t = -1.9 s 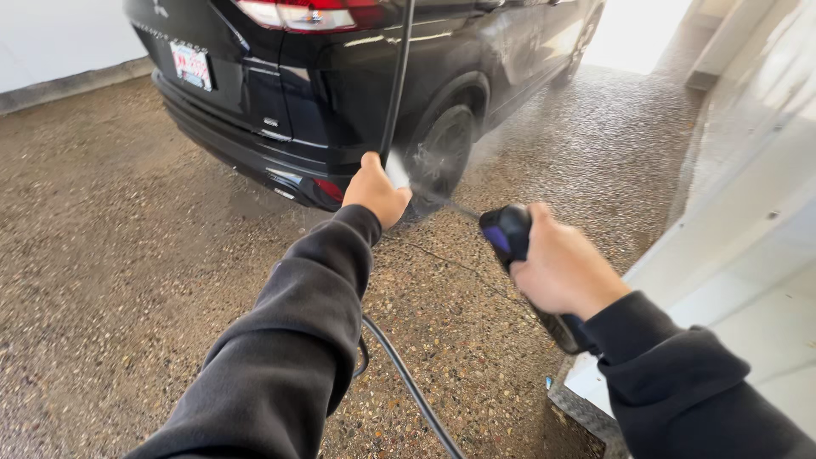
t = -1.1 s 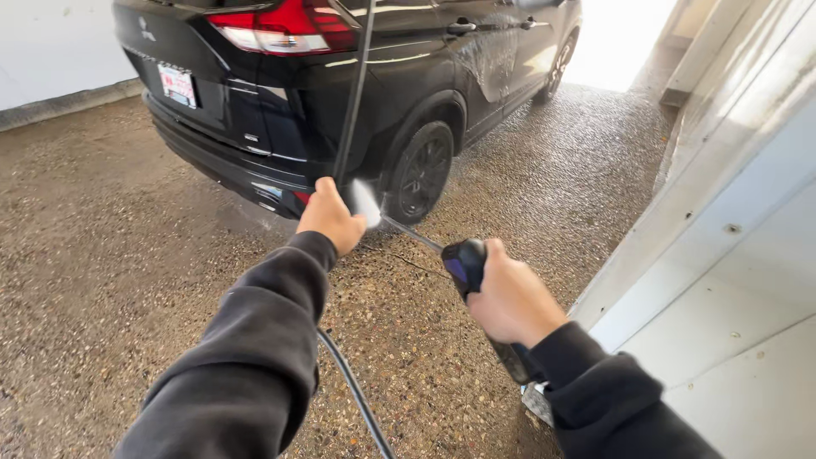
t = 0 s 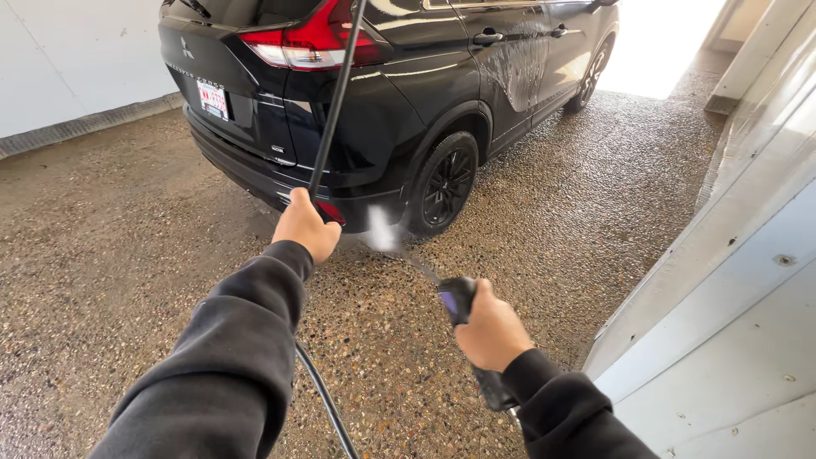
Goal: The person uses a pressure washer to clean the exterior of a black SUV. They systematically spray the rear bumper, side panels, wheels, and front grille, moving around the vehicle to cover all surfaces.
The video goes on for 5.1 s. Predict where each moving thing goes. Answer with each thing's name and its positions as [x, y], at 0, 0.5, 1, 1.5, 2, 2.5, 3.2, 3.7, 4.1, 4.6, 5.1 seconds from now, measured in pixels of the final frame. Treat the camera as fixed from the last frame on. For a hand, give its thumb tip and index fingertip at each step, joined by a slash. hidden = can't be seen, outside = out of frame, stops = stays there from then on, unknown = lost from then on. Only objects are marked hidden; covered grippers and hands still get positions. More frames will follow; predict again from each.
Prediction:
black and purple pressure washer wand: [454, 297] [481, 288] [486, 278] [537, 233] [560, 199] [548, 189] [603, 72] outside outside outside outside
black pressure hose: [310, 204] [333, 199] [361, 205] [370, 209] [396, 197] [430, 190] [413, 135] [474, 69] [501, 24] [588, 24] [613, 23]
left hand: [333, 222]/[305, 201] [352, 219]/[323, 202] [383, 222]/[353, 207] [383, 206]/[374, 220] [418, 185]/[406, 205] [449, 185]/[439, 190] [416, 122]/[416, 133] [488, 40]/[501, 34] [523, 5]/outside [612, 28]/outside [635, 23]/outside
right hand: [466, 329]/[474, 290] [488, 315]/[503, 284] [496, 305]/[510, 270] [543, 261]/[568, 221] [568, 222]/[587, 194] [560, 214]/[570, 186] [605, 111]/[642, 74] outside outside outside outside

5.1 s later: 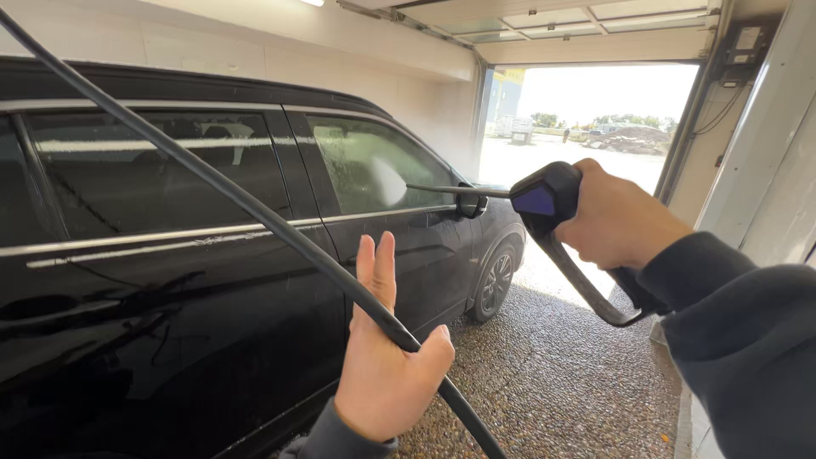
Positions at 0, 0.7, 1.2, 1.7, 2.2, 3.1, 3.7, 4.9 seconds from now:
black and purple pressure washer wand: [543, 196] [583, 171] [585, 178] [620, 105] [637, 115] [608, 86] [624, 88] [551, 182]
black pressure hose: [395, 331] [373, 328] [380, 336] [392, 325] [394, 328] [393, 324] [384, 334] [352, 382]
left hand: [439, 333]/[380, 239] [417, 330]/[364, 229] [426, 338]/[377, 238] [442, 330]/[386, 230] [441, 332]/[386, 235] [439, 327]/[383, 230] [434, 332]/[379, 233] [389, 386]/[333, 298]
right hand: [564, 231]/[582, 179] [604, 202]/[631, 175] [600, 204]/[626, 179] [643, 143]/[656, 138] [670, 150]/[688, 135] [648, 126]/[664, 107] [676, 119]/[695, 103] [550, 207]/[540, 178]

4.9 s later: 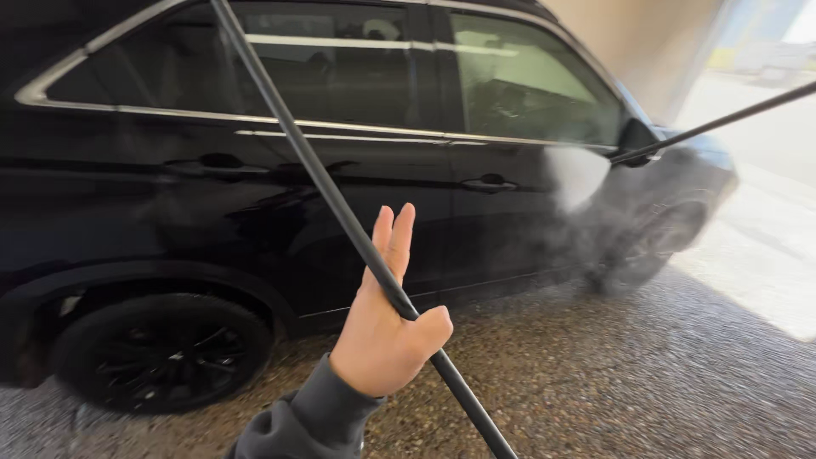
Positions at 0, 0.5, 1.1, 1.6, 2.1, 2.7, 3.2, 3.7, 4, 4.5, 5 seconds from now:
black and purple pressure washer wand: [746, 112] [472, 179] [361, 215] [137, 290] [174, 292] [188, 307] [206, 330] [195, 360] [192, 386] [159, 396] [154, 425]
black pressure hose: [400, 302] [244, 368] [159, 367] outside outside [27, 417] [47, 398] [64, 401] [23, 439] outside outside
left hand: [436, 319]/[401, 215] [284, 388]/[252, 292] [209, 393]/[158, 301] outside outside outside outside outside/[6, 385] outside outside outside
right hand: [729, 152]/[728, 105] [479, 237]/[451, 180] [355, 222]/[326, 167] [184, 303]/[169, 250] [199, 316]/[203, 271] [197, 335]/[216, 300] [212, 361]/[231, 315] [194, 396]/[209, 384] [186, 415]/[213, 381] [157, 430]/[196, 386] [161, 458]/[196, 395]

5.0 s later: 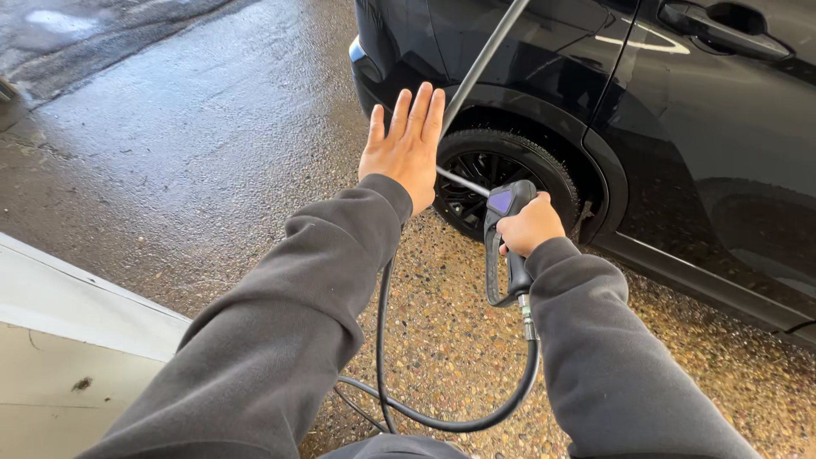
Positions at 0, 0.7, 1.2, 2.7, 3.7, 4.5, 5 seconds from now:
black and purple pressure washer wand: [507, 201] [508, 210] [510, 216] [501, 201] [491, 201] [485, 203] [485, 209]
black pressure hose: [441, 135] [444, 142] [447, 149] [443, 153] [455, 151] stops
left hand: [420, 167]/[436, 89] [417, 175]/[439, 103] [425, 176]/[443, 104] [419, 183]/[436, 112] [426, 182]/[447, 116] [426, 190]/[449, 118] [421, 184]/[447, 114]
right hand: [504, 226]/[537, 201] [503, 231]/[531, 211] [503, 237]/[530, 219] [500, 229]/[526, 203] [482, 221]/[510, 208] [476, 226]/[506, 211] [478, 229]/[510, 211]

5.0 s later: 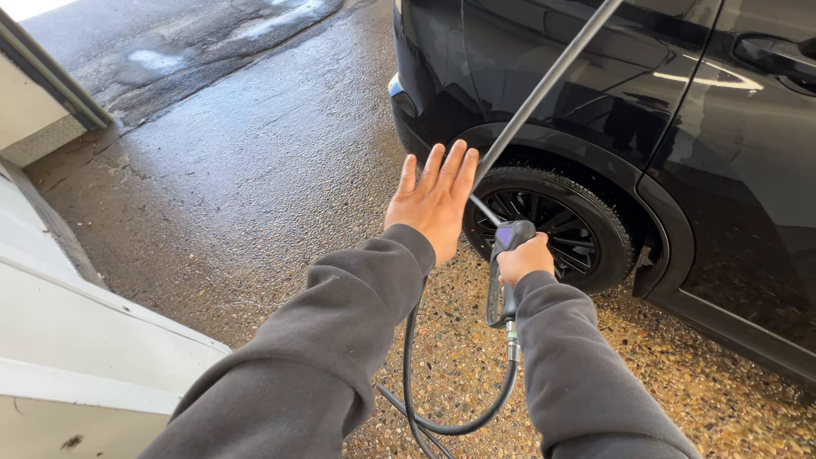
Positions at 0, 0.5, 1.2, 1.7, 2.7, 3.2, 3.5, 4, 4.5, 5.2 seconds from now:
black and purple pressure washer wand: [511, 237] [509, 242] [519, 243] [530, 243] [524, 242] [500, 245] [497, 239] [495, 232] [506, 249] [501, 248]
black pressure hose: [474, 184] [474, 185] [470, 189] [479, 171] [480, 159] [480, 163] [476, 167] [471, 164] [472, 169] [476, 177]
left hand: [444, 215]/[469, 147] [449, 215]/[469, 151] [444, 219]/[465, 154] [453, 204]/[475, 128] [451, 193]/[474, 117] [451, 192]/[478, 119] [448, 196]/[476, 120] [443, 201]/[472, 125] [443, 190]/[474, 126] [447, 201]/[478, 137]
right hand: [504, 257]/[537, 238] [503, 264]/[537, 241] [510, 264]/[540, 242] [525, 266]/[549, 247] [515, 267]/[538, 249] [490, 263]/[522, 248] [490, 258]/[521, 239] [488, 253]/[518, 235] [495, 262]/[521, 254] [493, 265]/[521, 253]

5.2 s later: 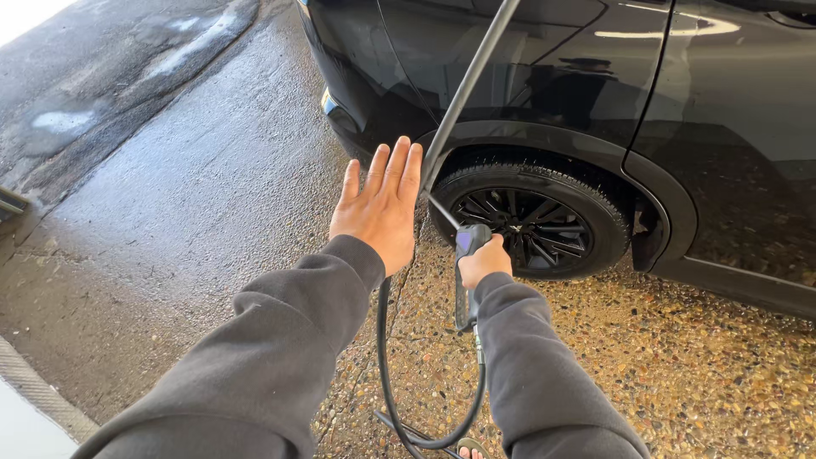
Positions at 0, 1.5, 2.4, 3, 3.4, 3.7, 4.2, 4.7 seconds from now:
black and purple pressure washer wand: [471, 241] [504, 275] [660, 406] outside outside outside outside hidden
black pressure hose: [421, 186] [479, 211] [548, 266] [574, 278] [604, 212] [581, 190] [698, 145] outside
left hand: [398, 217]/[412, 146] [456, 250]/[468, 170] [534, 302]/[539, 221] [558, 338]/[602, 257] [592, 283]/[620, 210] [582, 284]/[636, 207] [710, 244]/outside outside
right hand: [467, 260]/[491, 241] [502, 299]/[532, 269] [638, 452]/[715, 424] outside outside outside unknown

